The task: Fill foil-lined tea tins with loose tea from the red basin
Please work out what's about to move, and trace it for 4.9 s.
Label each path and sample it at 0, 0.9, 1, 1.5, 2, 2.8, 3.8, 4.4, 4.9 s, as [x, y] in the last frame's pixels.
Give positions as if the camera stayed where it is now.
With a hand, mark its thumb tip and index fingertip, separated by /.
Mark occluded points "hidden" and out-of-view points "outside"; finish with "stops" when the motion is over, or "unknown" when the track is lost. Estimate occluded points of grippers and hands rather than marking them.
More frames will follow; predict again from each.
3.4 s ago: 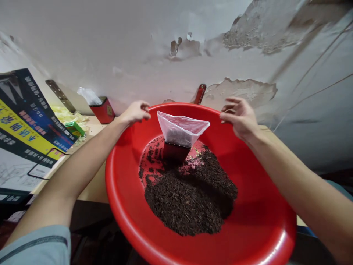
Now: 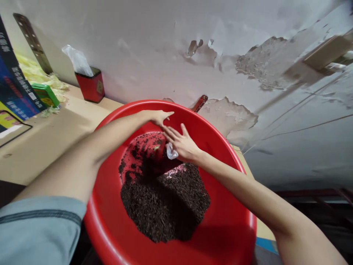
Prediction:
red tea tin with plastic liner: [170, 157] [178, 148] [179, 148] [172, 146] [173, 155] [178, 149] [168, 154] [164, 151] [172, 149]
black tin lid with gold emblem: hidden hidden hidden hidden hidden hidden [95, 165] [65, 127] [106, 138]
left hand: [166, 136]/[175, 114] [186, 159]/[172, 128] [186, 157]/[173, 127] [155, 117]/[155, 104] [179, 148]/[182, 149] [180, 154]/[180, 154] [96, 169]/[92, 158] [80, 141]/[57, 116] unknown
right hand: [170, 146]/[162, 135] [174, 134]/[177, 133] [173, 131]/[176, 131] [172, 134]/[170, 125] [175, 147]/[172, 131] [188, 154]/[182, 154] [170, 158]/[180, 160] [169, 157]/[179, 159] [172, 157]/[179, 152]

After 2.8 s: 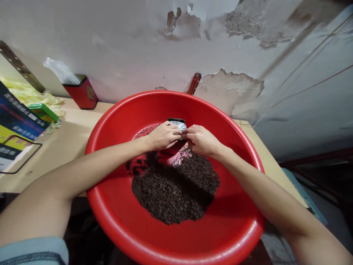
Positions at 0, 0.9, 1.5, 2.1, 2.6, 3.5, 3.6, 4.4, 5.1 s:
red tea tin with plastic liner: [175, 137] [163, 144] [160, 142] [170, 138] [175, 142] [173, 142] [173, 144] [165, 139] [273, 103]
black tin lid with gold emblem: hidden [96, 171] [42, 145] [101, 144] [147, 143] [179, 132] [179, 132] [165, 129] [298, 92]
left hand: [179, 141]/[180, 141] [104, 171]/[99, 161] [80, 149]/[52, 131] unknown
right hand: [187, 140]/[182, 141] [170, 147]/[179, 147] [169, 146]/[179, 146] [172, 145]/[179, 139] [178, 146]/[182, 139] [191, 127]/[208, 98] [184, 132]/[192, 110] [155, 140]/[157, 121] [258, 107]/[277, 79]

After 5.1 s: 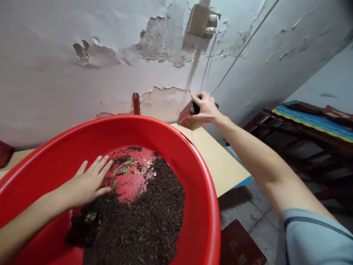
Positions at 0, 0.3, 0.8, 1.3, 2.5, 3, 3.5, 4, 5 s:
red tea tin with plastic liner: [191, 116] [182, 129] hidden hidden [187, 132] stops
red tea tin with plastic liner: [4, 154] [4, 154] [4, 154] outside [130, 182] [131, 182] [131, 176] [133, 176] [134, 181]
black tin lid with gold emblem: [201, 107] [183, 124] hidden hidden [187, 126] stops
right hand: [188, 118]/[190, 95] [184, 132]/[176, 120] [154, 117]/[147, 109] [30, 203]/[14, 205] [138, 182]/[142, 174] [139, 153]/[146, 155] [144, 180]/[133, 160] [144, 184]/[136, 160] [138, 179]/[143, 168]

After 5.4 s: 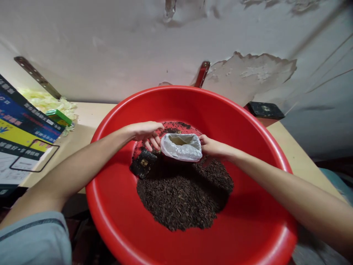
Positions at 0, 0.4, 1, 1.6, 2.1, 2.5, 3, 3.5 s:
red tea tin with plastic liner: [181, 149] [181, 152] [182, 146] [181, 147] [181, 148] [181, 148] [164, 151] [152, 154]
left hand: [165, 133]/[165, 144] [163, 156]/[172, 135] [164, 155]/[170, 142] [161, 151]/[169, 143] [162, 154]/[167, 152] [157, 157]/[163, 144] [144, 146]/[149, 146] [154, 138]/[156, 136]
right hand: [191, 152]/[195, 144] [195, 162]/[193, 151] [195, 147]/[199, 143] [192, 144]/[194, 137] [192, 152]/[193, 141] [194, 156]/[188, 139] [173, 168]/[168, 162] [165, 189]/[166, 169]

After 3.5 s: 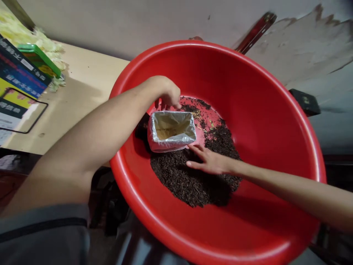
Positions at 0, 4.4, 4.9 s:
left hand: [179, 112]/[178, 110] [177, 105]/[163, 105] unknown
right hand: [185, 168]/[183, 149] [164, 144]/[156, 132] [199, 125]/[197, 116]

